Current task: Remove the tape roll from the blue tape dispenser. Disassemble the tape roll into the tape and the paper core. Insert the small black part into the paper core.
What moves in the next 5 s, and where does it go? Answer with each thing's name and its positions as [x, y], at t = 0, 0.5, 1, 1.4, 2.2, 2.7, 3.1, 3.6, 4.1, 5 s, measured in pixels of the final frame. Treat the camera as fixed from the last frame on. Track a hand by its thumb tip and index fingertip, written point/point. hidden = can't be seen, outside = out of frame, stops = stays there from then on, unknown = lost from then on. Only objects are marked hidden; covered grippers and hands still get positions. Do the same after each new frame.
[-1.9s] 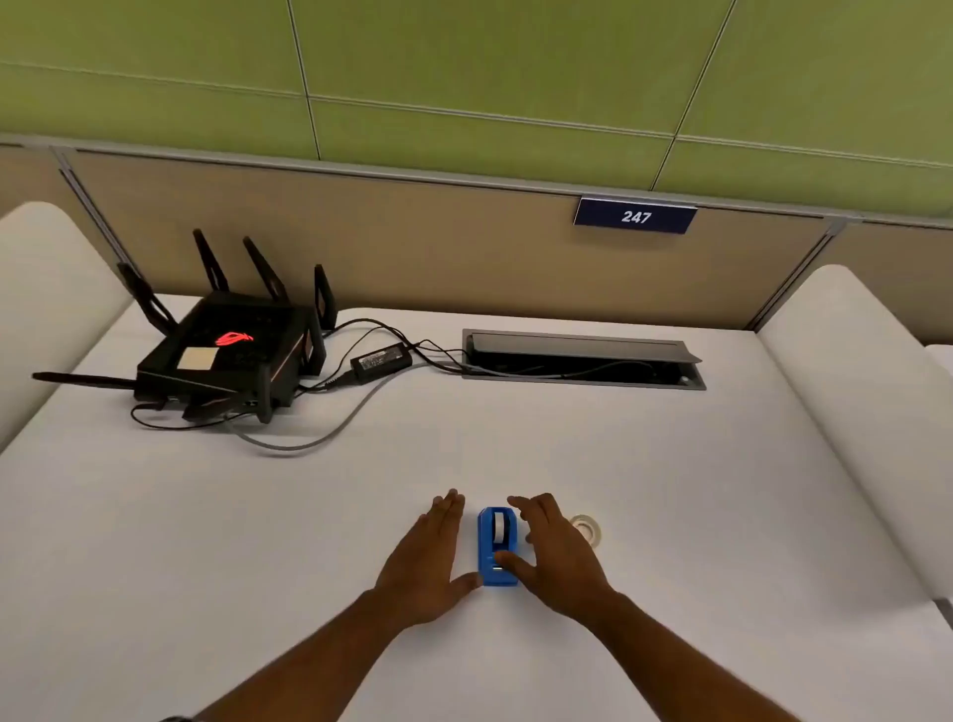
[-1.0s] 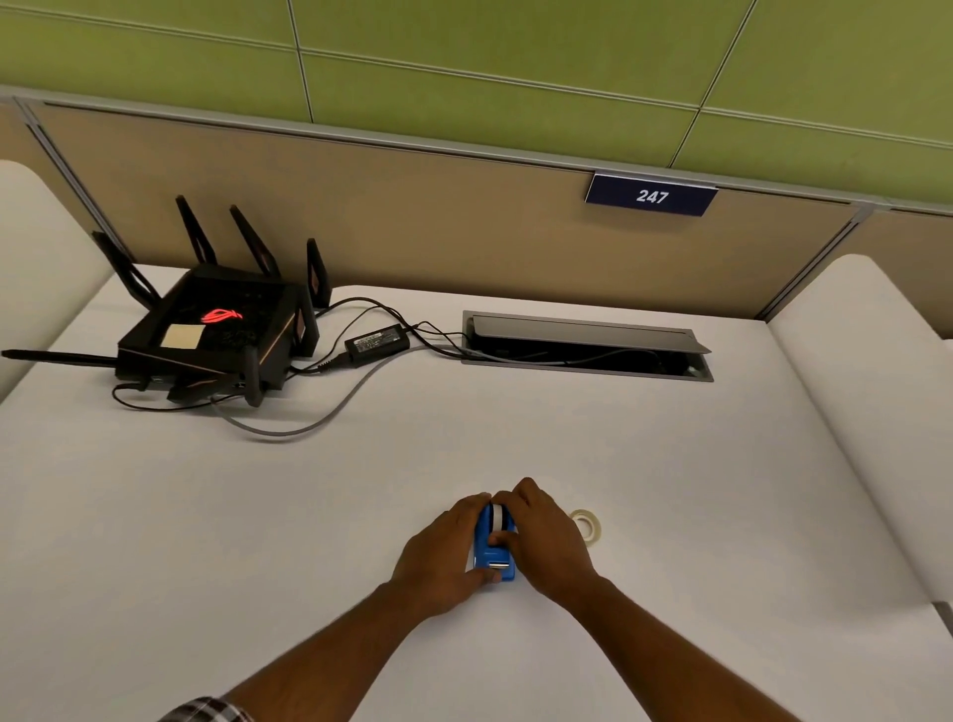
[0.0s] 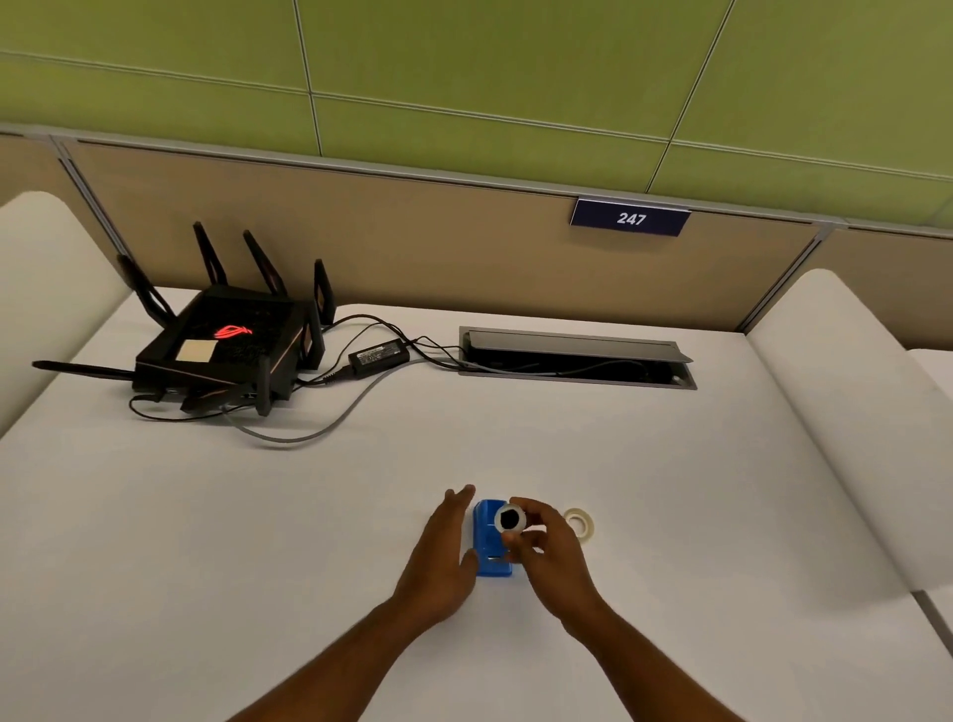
white paper core ring: [509, 520] [524, 592] [544, 619] [550, 625] [549, 652] [551, 676] stops
small black spindle: [509, 520] [523, 593] [542, 618] [548, 622] [548, 570] [548, 570] [548, 570] [550, 568] [545, 566] [531, 560]
beige tape roll: [576, 524] [576, 524] [576, 524] [576, 524] [576, 524] [576, 524] [576, 524] [578, 527] [569, 531] [554, 560]
left hand: [476, 547]/[469, 487] [510, 589]/[509, 576] [536, 617]/[526, 605] [541, 619]/[537, 613] [544, 646]/[537, 644] [547, 657]/[537, 661] [543, 617]/[530, 616] [551, 565]/[557, 533] [547, 566]/[559, 543] [539, 575]/[543, 544]
right hand: [505, 532]/[512, 505] [522, 601]/[520, 571] [555, 623]/[553, 595] [562, 628]/[557, 615] [556, 651]/[565, 649] [567, 675]/[567, 673] [582, 622]/[582, 622] [574, 550]/[582, 520] [574, 551]/[566, 510] [547, 577]/[567, 543]

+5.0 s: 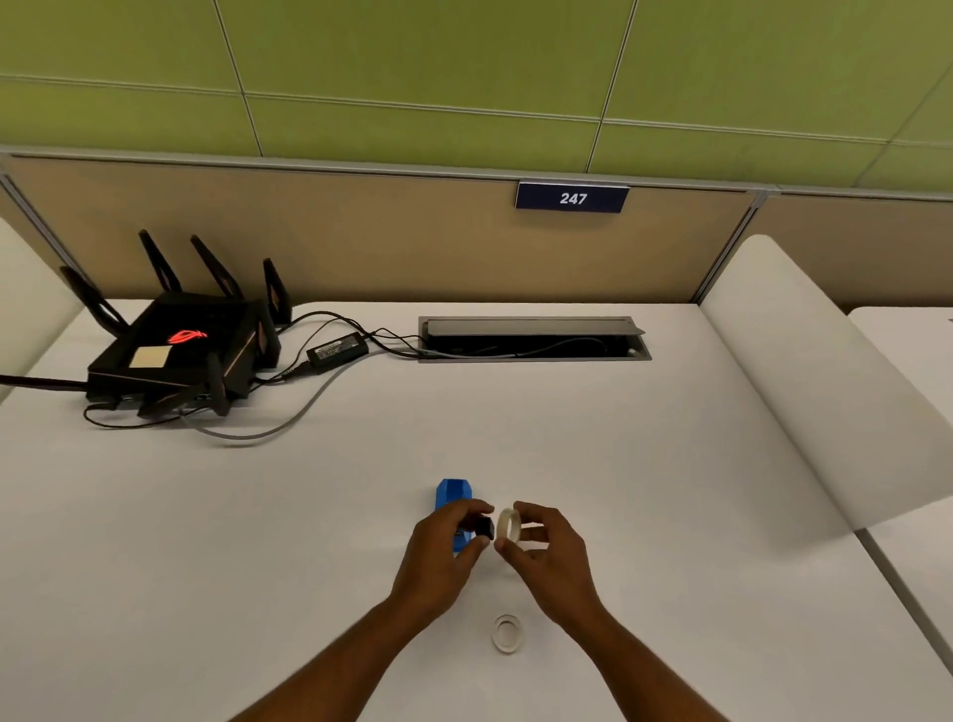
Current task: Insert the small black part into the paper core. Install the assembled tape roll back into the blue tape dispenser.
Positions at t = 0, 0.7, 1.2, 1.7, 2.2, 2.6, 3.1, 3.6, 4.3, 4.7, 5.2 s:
small black spindle: [482, 527] [477, 535] [480, 540] [489, 549] [492, 541] [480, 540] [480, 549] [487, 524] [460, 515] [450, 506] [453, 489]
beige tape roll: [508, 527] [500, 543] [492, 548] [488, 552] [489, 538] [480, 538] [480, 546] [488, 521] [458, 514] [448, 503] [458, 488]
left hand: [490, 540]/[492, 510] [478, 549]/[480, 521] [486, 553]/[484, 527] [484, 552]/[486, 529] [497, 543]/[490, 520] [478, 544]/[477, 520] [476, 547]/[481, 527] [465, 521]/[456, 507] [472, 526]/[462, 492] [461, 519]/[446, 484] [463, 533]/[433, 475]
right hand: [498, 541]/[517, 508] [491, 560]/[508, 511] [486, 568]/[496, 520] [482, 575]/[489, 525] [471, 558]/[494, 521] [484, 546]/[488, 528] [486, 552]/[486, 536] [487, 528]/[498, 522] [460, 539]/[459, 492] [447, 522]/[448, 476] [454, 506]/[458, 467]

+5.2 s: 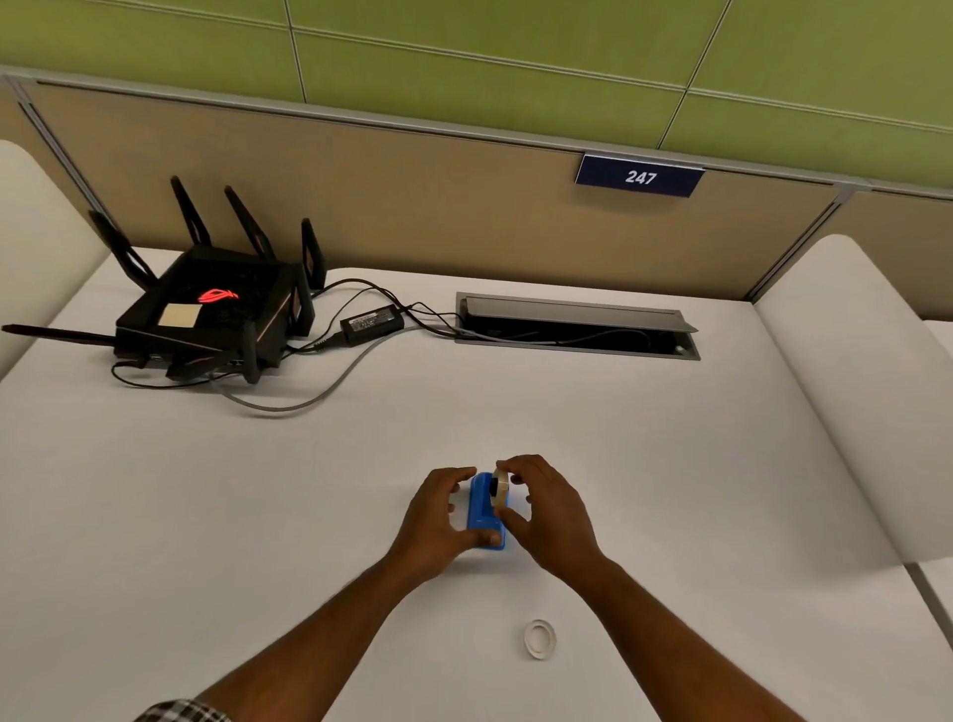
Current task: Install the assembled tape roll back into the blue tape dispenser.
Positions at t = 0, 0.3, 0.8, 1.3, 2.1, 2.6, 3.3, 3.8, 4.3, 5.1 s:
left hand: [504, 535]/[473, 469] [495, 550]/[467, 470] [488, 540]/[469, 470] [488, 539]/[470, 470] [492, 540]/[469, 474] [498, 496]/[496, 459] [488, 503]/[494, 470] [490, 503]/[492, 471] [485, 504]/[497, 481] [486, 511]/[484, 473]
right hand: [495, 506]/[501, 464] [492, 504]/[497, 464] [490, 504]/[494, 466] [494, 506]/[496, 468] [483, 514]/[505, 461] [511, 494]/[494, 511] [500, 503]/[497, 502] [499, 478]/[502, 498] [493, 483]/[488, 506] [499, 489]/[486, 507]

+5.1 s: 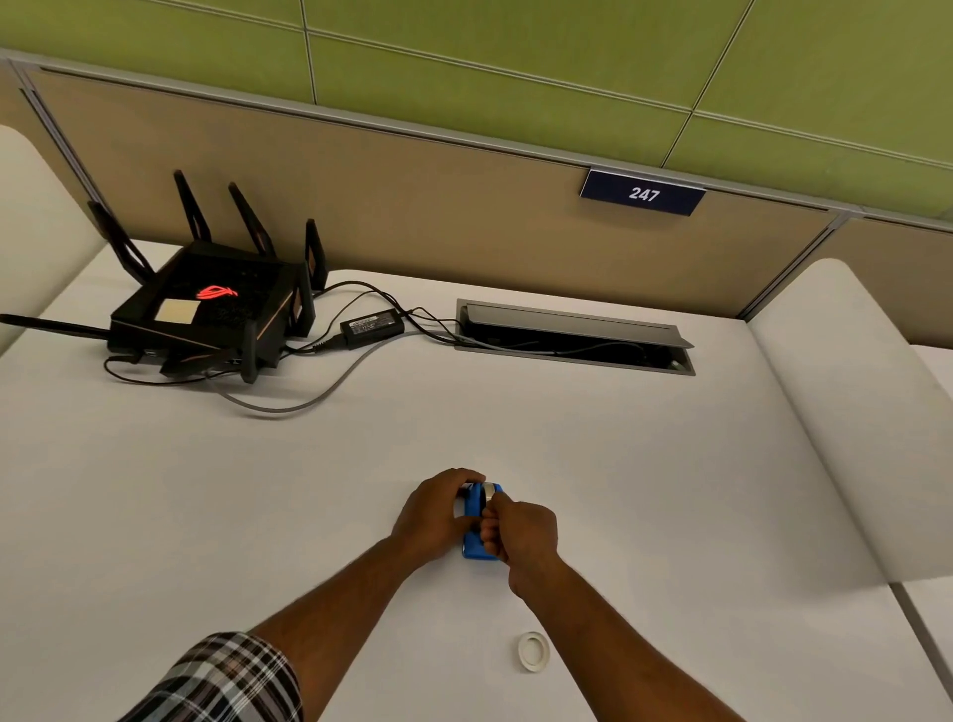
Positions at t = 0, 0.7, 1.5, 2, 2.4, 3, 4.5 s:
left hand: [482, 521]/[481, 482] [483, 524]/[479, 481] [482, 524]/[479, 480] [482, 525]/[479, 481] [483, 524]/[478, 477] [494, 542]/[476, 476] [470, 518]/[473, 496]
right hand: [496, 499]/[484, 516] [499, 542]/[485, 553] [495, 553]/[484, 561] [494, 553]/[482, 561] [494, 548]/[483, 562] [496, 544]/[502, 567] [485, 537]/[500, 516]

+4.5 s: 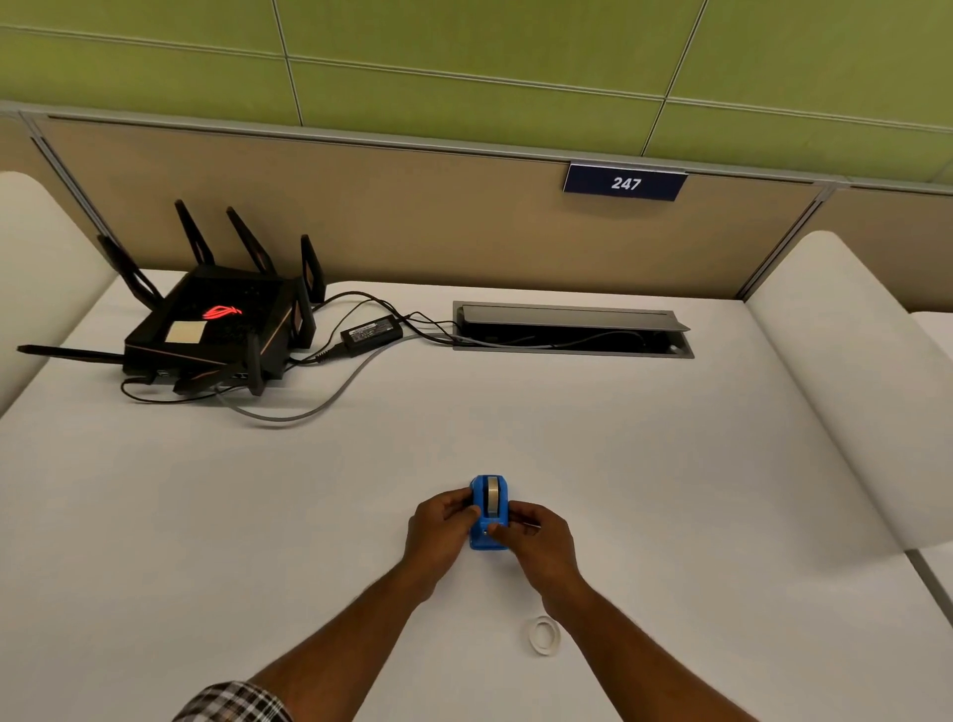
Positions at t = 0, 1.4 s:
left hand: [473, 509]/[476, 488] [460, 495]/[476, 476]
right hand: [489, 527]/[504, 507] [515, 502]/[496, 488]

